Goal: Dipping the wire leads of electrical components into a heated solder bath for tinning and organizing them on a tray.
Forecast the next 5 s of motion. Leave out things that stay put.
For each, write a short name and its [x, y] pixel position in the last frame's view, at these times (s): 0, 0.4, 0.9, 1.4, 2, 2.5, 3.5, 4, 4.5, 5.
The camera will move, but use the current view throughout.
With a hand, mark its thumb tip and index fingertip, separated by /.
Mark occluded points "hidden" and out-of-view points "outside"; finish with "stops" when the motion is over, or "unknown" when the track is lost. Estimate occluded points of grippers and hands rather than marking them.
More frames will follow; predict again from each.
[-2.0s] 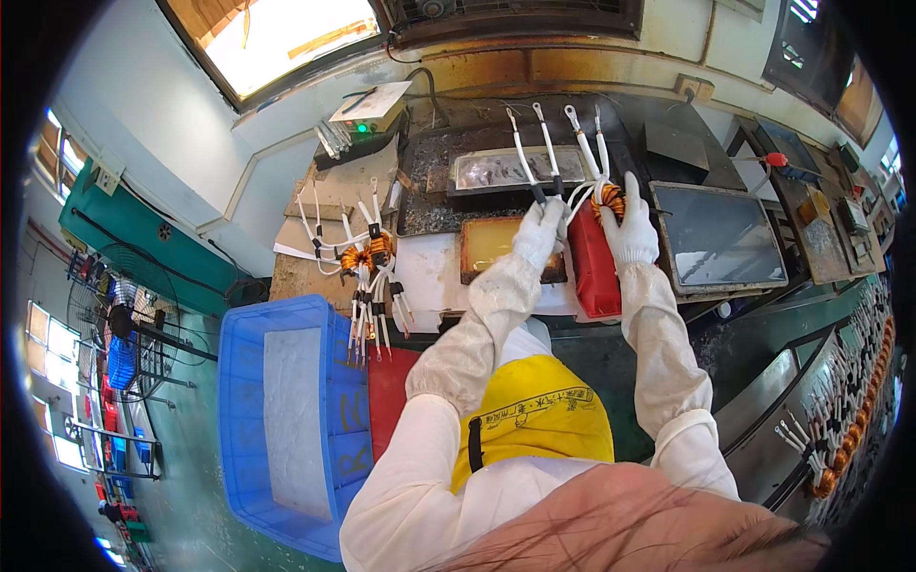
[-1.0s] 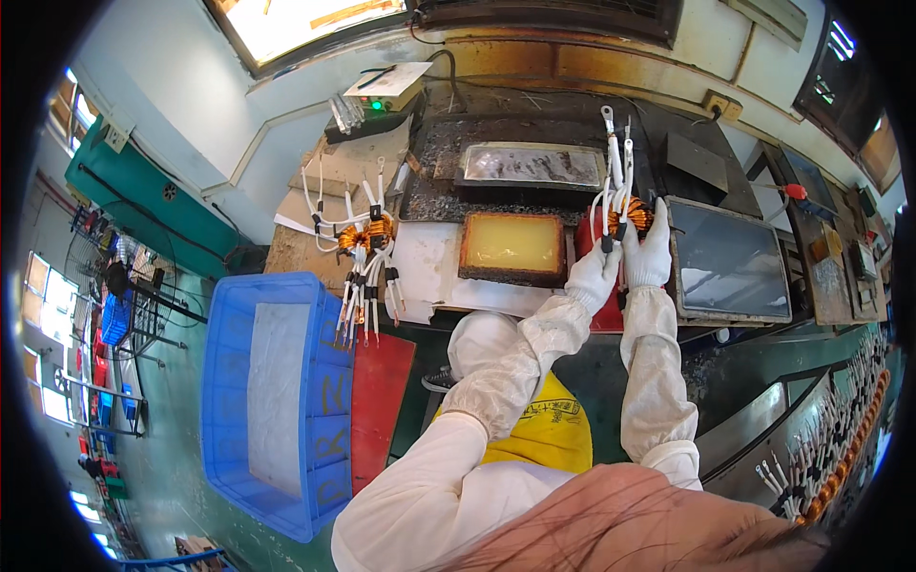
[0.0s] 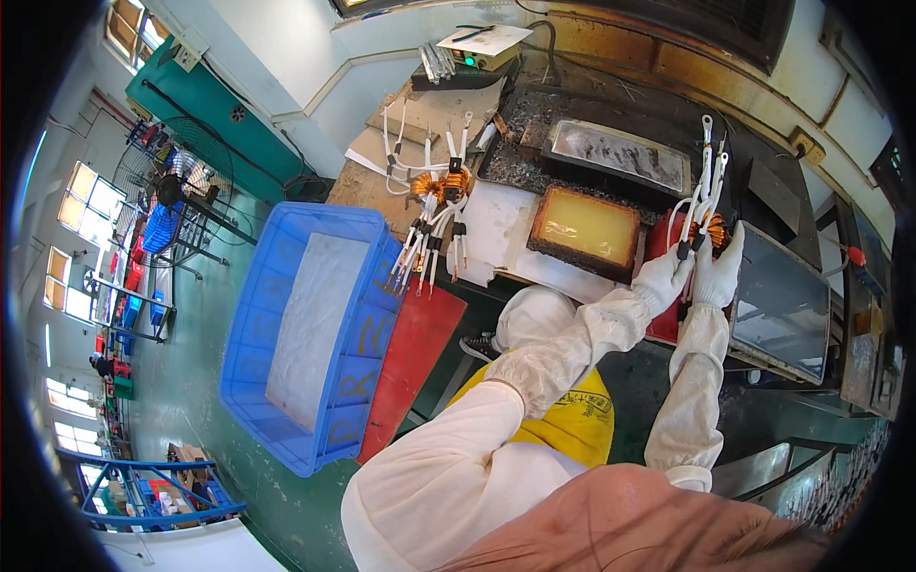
copper toroidal coil with white leads: [708, 232] [707, 231] [707, 228] [707, 228] [705, 227] [706, 229] [718, 303] [718, 304] [716, 304] [718, 291]
left hand: [690, 258]/[686, 248] [690, 258]/[684, 254] [684, 256]/[680, 255] [684, 257]/[679, 255] [685, 257]/[680, 255] [686, 258]/[678, 251] [668, 292]/[667, 304] [664, 297]/[664, 306] [661, 299]/[662, 307] [667, 292]/[667, 294]
right hand: [707, 234]/[741, 223] [707, 235]/[741, 224] [706, 235]/[739, 226] [704, 235]/[742, 225] [705, 234]/[738, 228] [700, 233]/[732, 231] [701, 311]/[738, 309] [701, 312]/[738, 310] unknown

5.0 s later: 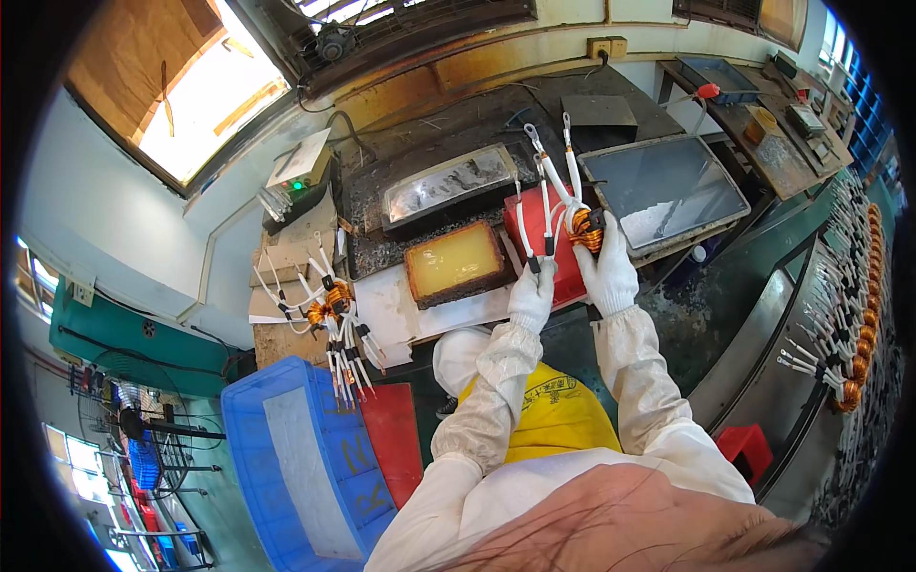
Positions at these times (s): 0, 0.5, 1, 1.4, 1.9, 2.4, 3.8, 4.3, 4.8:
copper toroidal coil with white leads: [587, 229] [593, 232] [572, 226] [572, 227] [573, 225] [573, 226] [573, 226] [585, 229] [663, 276]
left hand: [547, 263]/[550, 264] [544, 262]/[547, 266] [503, 208]/[504, 215] [524, 194]/[510, 208] [524, 191]/[512, 210] [527, 198]/[513, 211] [523, 197]/[514, 211] [506, 212]/[514, 226] [587, 244]/[599, 262]
right hand: [582, 248]/[610, 213] [586, 250]/[614, 215] [569, 251]/[586, 211] [569, 252]/[588, 212] [569, 251]/[589, 210] [569, 251]/[589, 210] [570, 250]/[590, 211] [583, 249]/[606, 213] [689, 275]/[658, 260]

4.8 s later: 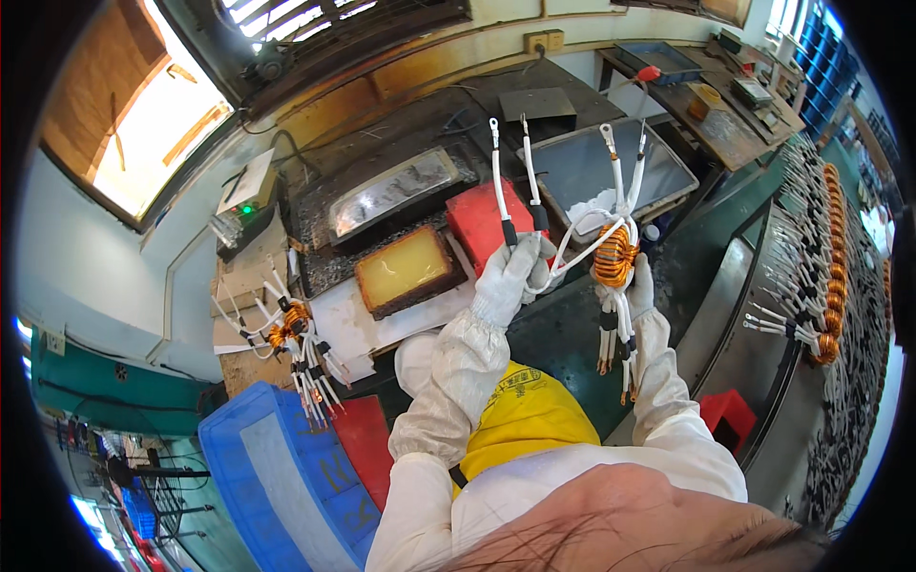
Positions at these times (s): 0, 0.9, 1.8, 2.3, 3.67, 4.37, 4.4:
copper toroidal coil with white leads: [614, 257] [627, 276] [657, 274] [647, 283] [604, 324] [594, 343] [591, 342]
left hand: [531, 236]/[546, 252] [582, 222]/[591, 238] [595, 206]/[597, 219] [633, 305]/[626, 328] [566, 343]/[564, 334] [555, 364]/[555, 354] [554, 364]/[553, 354]
right hand: [642, 254]/[608, 243] [646, 282]/[612, 277] [673, 291]/[650, 277] [664, 298]/[639, 284] [711, 290]/[680, 275] [703, 255]/[686, 246] [694, 255]/[674, 254]

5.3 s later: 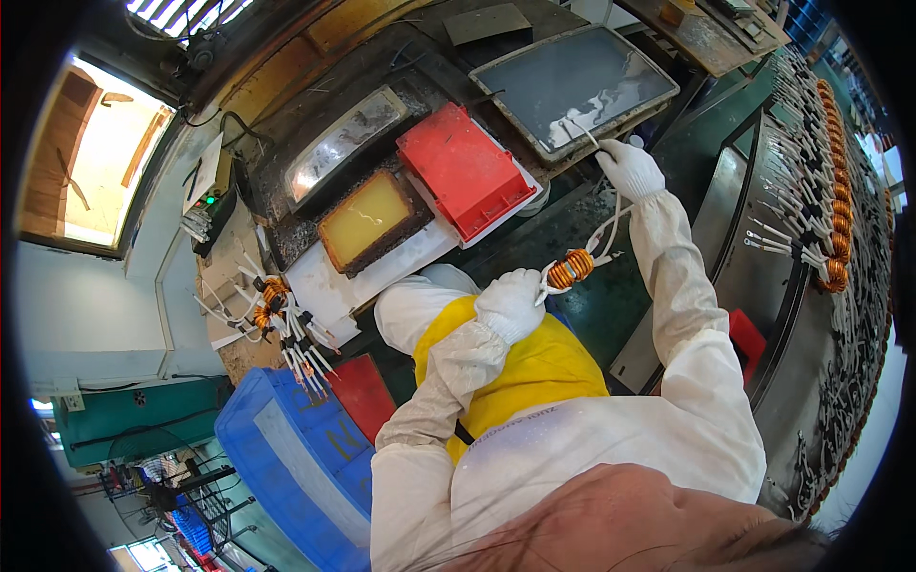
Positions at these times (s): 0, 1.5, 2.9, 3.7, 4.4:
copper toroidal coil with white leads: [570, 269] [584, 284] [560, 239] [528, 246] [535, 251]
left hand: [537, 298]/[533, 289] [541, 311]/[537, 300] [511, 321]/[511, 288] [402, 273]/[407, 255] [371, 290]/[381, 268]
right hand: [603, 154]/[604, 145] [672, 215]/[666, 216] [559, 252]/[554, 218] [546, 254]/[540, 218] [552, 255]/[549, 221]

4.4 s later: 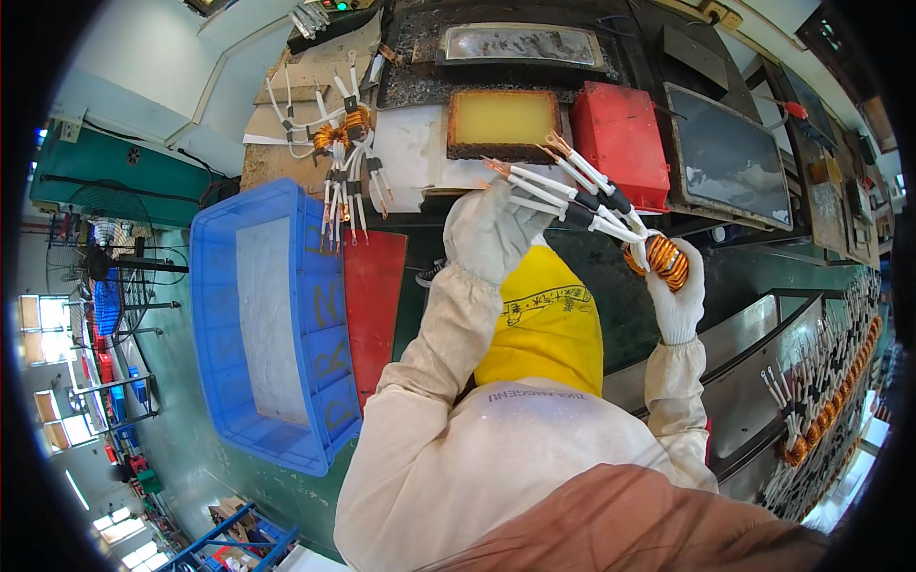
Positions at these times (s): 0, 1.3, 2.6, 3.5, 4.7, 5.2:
copper toroidal coil with white leads: [658, 259] [658, 266] [640, 274] [639, 273] [653, 143] [609, 106]
left hand: [498, 183]/[519, 171] [491, 193]/[486, 172] [549, 224]/[565, 207] [539, 223]/[549, 211] [657, 167]/[671, 161] [622, 126]/[639, 140]
right hand: [652, 270]/[672, 244] [652, 276]/[672, 249] [635, 293]/[651, 256] [634, 292]/[646, 255] [665, 152]/[656, 107] [621, 106]/[613, 80]

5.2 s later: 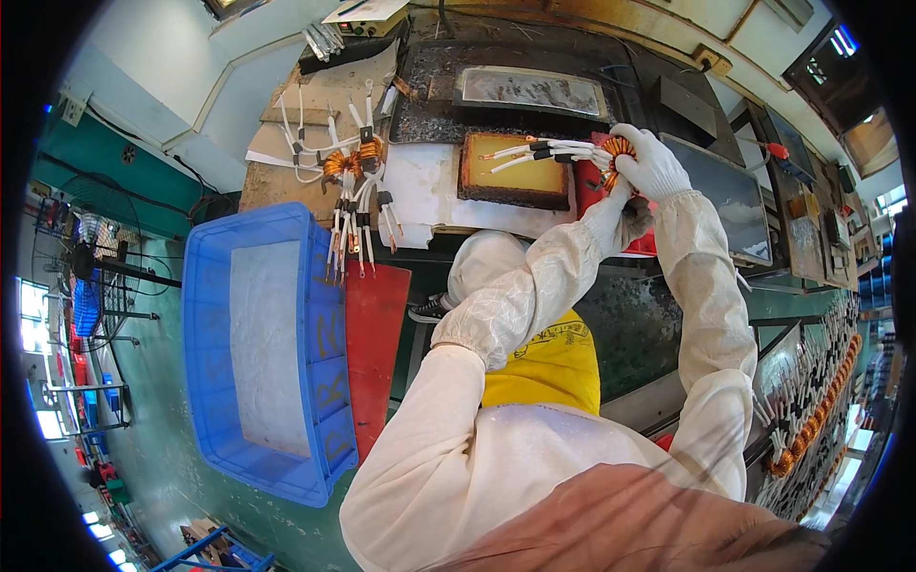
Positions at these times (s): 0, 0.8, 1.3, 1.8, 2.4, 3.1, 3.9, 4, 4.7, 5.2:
copper toroidal coil with white leads: [614, 159] [608, 170] [644, 138] [640, 131] [637, 131] [633, 127] stops
left hand: [624, 178]/[638, 190] [619, 187]/[634, 201] [647, 152]/[657, 167] [638, 141]/[647, 158] [635, 137]/[644, 158] [629, 135]/[640, 159] stops
right hand: [626, 160]/[620, 134] [615, 169]/[611, 144] [652, 140]/[650, 113] [648, 132]/[647, 108] [644, 129]/[645, 108] [640, 127]/[641, 106] [633, 126]/[636, 106] stops

